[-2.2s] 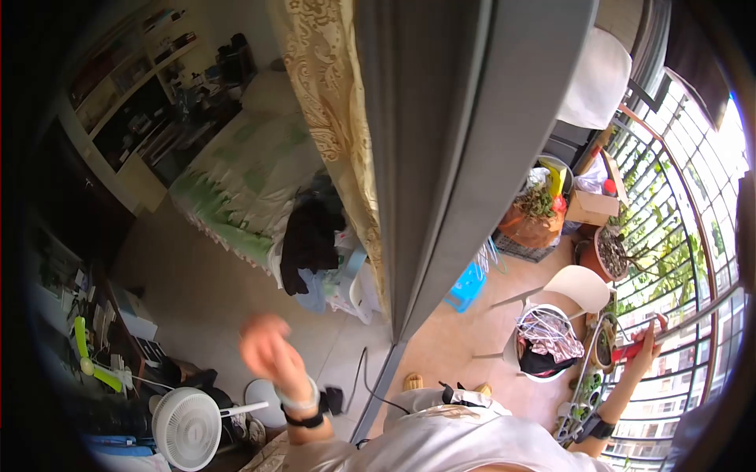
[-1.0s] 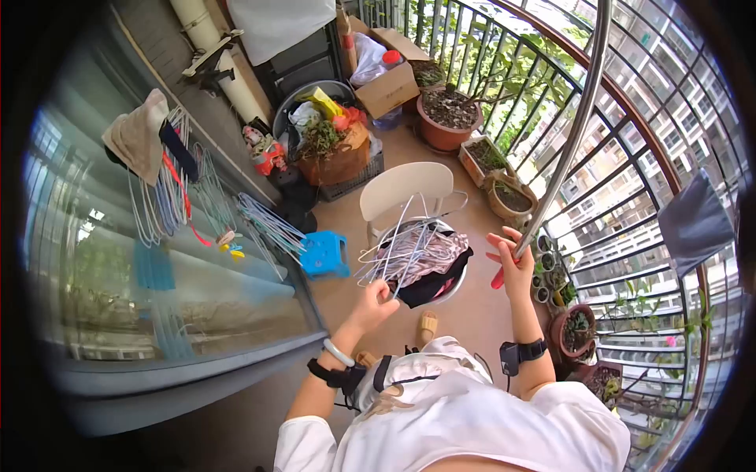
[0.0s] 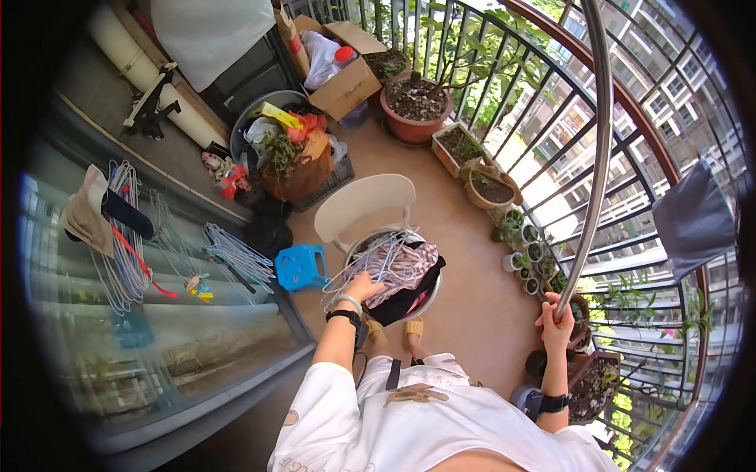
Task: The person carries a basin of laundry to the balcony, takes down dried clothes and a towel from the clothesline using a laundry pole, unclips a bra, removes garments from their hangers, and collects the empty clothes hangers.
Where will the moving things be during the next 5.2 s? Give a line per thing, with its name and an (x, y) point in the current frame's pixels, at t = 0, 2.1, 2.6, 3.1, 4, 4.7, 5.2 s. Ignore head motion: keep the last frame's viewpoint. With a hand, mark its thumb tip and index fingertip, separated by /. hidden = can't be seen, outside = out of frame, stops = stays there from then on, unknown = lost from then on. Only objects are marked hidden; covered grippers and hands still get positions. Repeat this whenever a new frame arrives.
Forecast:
metal laundry pole with red handle: (602, 153) hidden hidden hidden (374, 119) (216, 343) hidden

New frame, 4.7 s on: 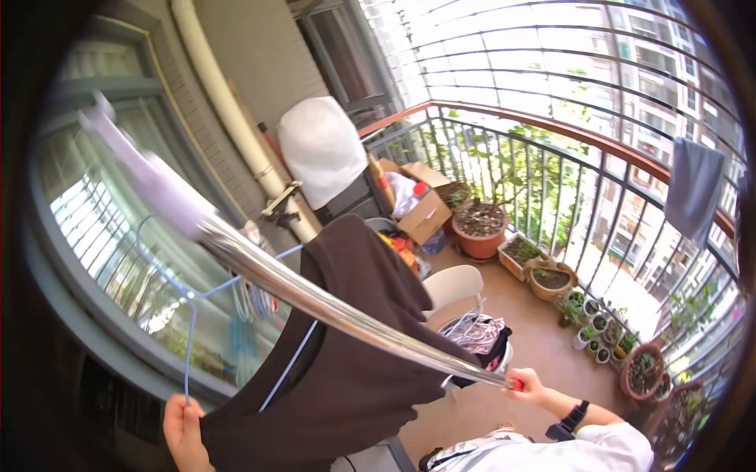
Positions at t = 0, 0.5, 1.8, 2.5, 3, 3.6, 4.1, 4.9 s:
metal laundry pole with red handle: (343, 316) (288, 208) (545, 228) (572, 294) (533, 200) (379, 372) (403, 331) (574, 210)
black T-shirt: (337, 360) (395, 438) outside (197, 413) hidden hidden hidden hidden
light blue wire hanger: (242, 324) (410, 403) (509, 287) (509, 343) (491, 362) (501, 372) (456, 338) (447, 334)
left hand: (187, 405)/(194, 417) (365, 450)/(369, 442) outside (161, 386)/(154, 384) outside (468, 394)/(466, 378) (458, 363)/(459, 358) (456, 347)/(457, 339)
right hand: (502, 394)/(510, 386) (418, 397)/(411, 365) (533, 290)/(533, 302) (542, 350)/(542, 358) (520, 335)/(522, 340) (501, 376)/(504, 365) (520, 366)/(515, 347) (570, 337)/(572, 338)

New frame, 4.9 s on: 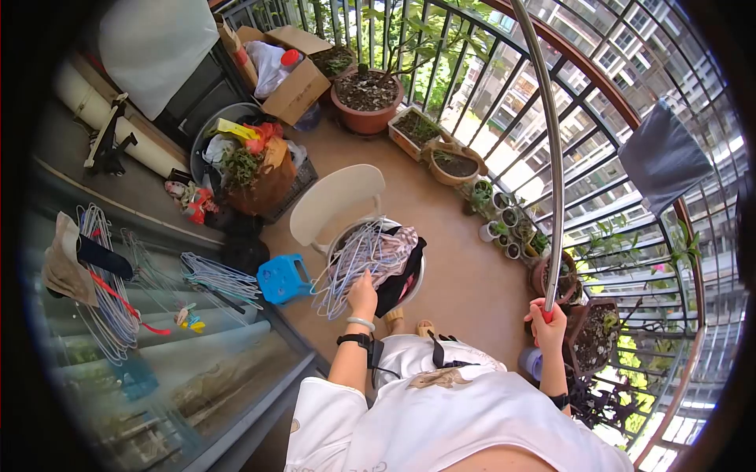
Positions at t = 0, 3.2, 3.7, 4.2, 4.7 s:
metal laundry pole with red handle: (553, 136) hidden (520, 405) (399, 459) (245, 462)
blue-grey towel: (664, 159) hidden (608, 169) (529, 179) (495, 190)
silver-grey wire hanger: hidden hidden (652, 168) (592, 154) (573, 158)

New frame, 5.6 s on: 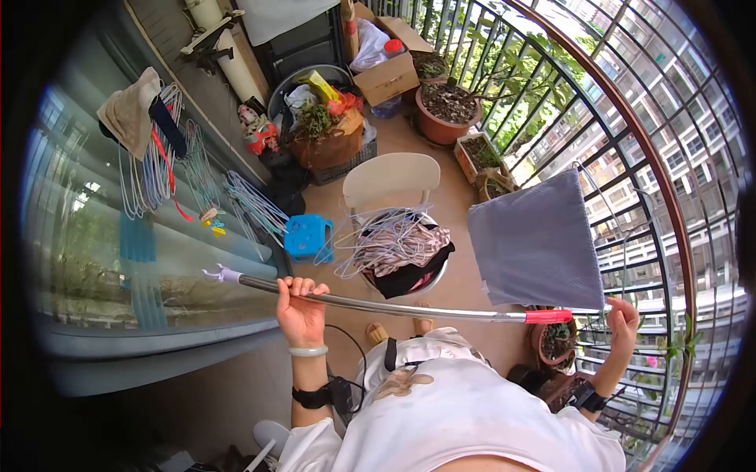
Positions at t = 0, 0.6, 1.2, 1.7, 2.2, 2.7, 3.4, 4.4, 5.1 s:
metal laundry pole with red handle: (378, 307) (394, 318) (298, 347) (292, 338) (289, 311) (289, 310) (281, 311) stops
blue-grey towel: (534, 245) (458, 198) (256, 291) (273, 307) (385, 240) (448, 271) (437, 281) (380, 277) (430, 282)
silver-grey wire hanger: (608, 236) (495, 192) (240, 294) (282, 277) (428, 227) (511, 247) (500, 260) (460, 266) (406, 267)
left hand: (280, 279)/(289, 286) (328, 293)/(335, 300) (296, 353)/(277, 331) (279, 350)/(267, 340) (276, 316)/(268, 313) (270, 320)/(266, 312) (260, 316)/(260, 315) (333, 281)/(315, 262) (394, 330)/(375, 328)
right hand: (618, 309)/(611, 299) (518, 325)/(510, 305) (314, 351)/(302, 334) (349, 299)/(331, 271) (489, 294)/(485, 272) (552, 328)/(555, 305) (543, 338)/(546, 314) (522, 323)/(515, 301) (463, 285)/(449, 270)

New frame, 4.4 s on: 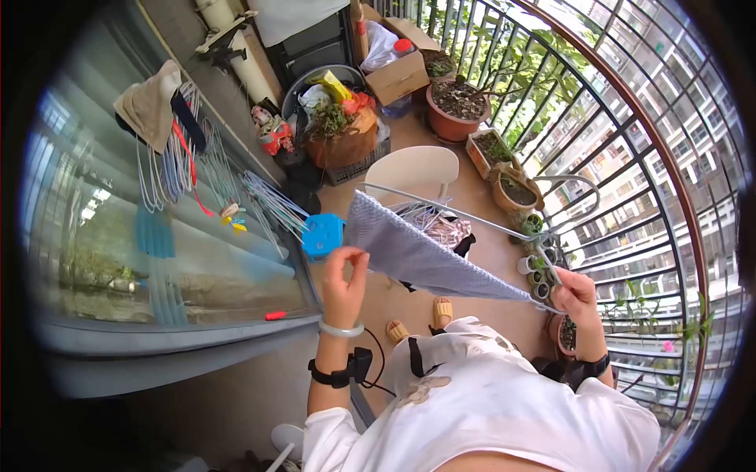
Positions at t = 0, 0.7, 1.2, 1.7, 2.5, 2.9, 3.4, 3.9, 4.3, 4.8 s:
blue-grey towel: (419, 257) (473, 255) (365, 457) (252, 428) hidden hidden hidden hidden hidden hidden
silver-grey wire hanger: (496, 242) (442, 248) (422, 231) (347, 263) hidden hidden hidden (546, 364) (441, 240) (427, 199)
left hand: (371, 264)/(353, 245) (449, 298)/(426, 301) outside (186, 428)/(191, 429) unknown
right hand: (558, 293)/(550, 273) (495, 266)/(481, 251) (478, 244)/(465, 234) (407, 268)/(392, 252) unknown

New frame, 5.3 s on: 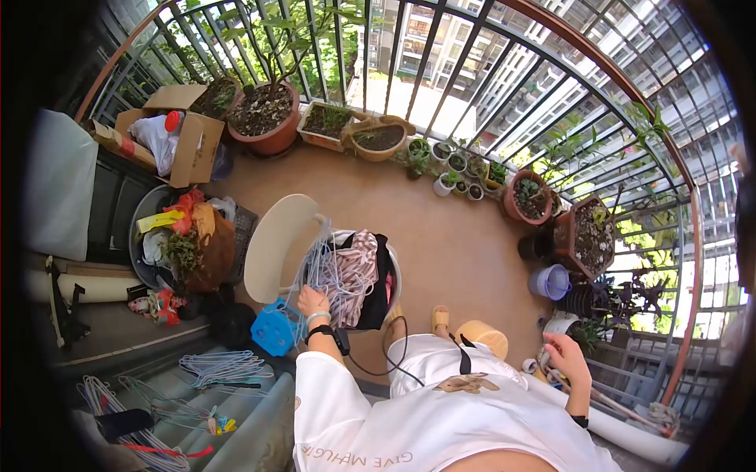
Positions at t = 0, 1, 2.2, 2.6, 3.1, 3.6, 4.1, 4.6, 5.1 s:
beige bra: hidden hidden hidden hidden hidden hidden (734, 160) (727, 147) (711, 157)
left hand: (320, 291)/(309, 287) (319, 307)/(297, 292) (621, 134)/(634, 118) (655, 133)/(670, 127) (716, 140)/(716, 148) unknown
right hand: (549, 348)/(548, 335) (555, 328)/(552, 317) (730, 243)/(735, 234) unknown

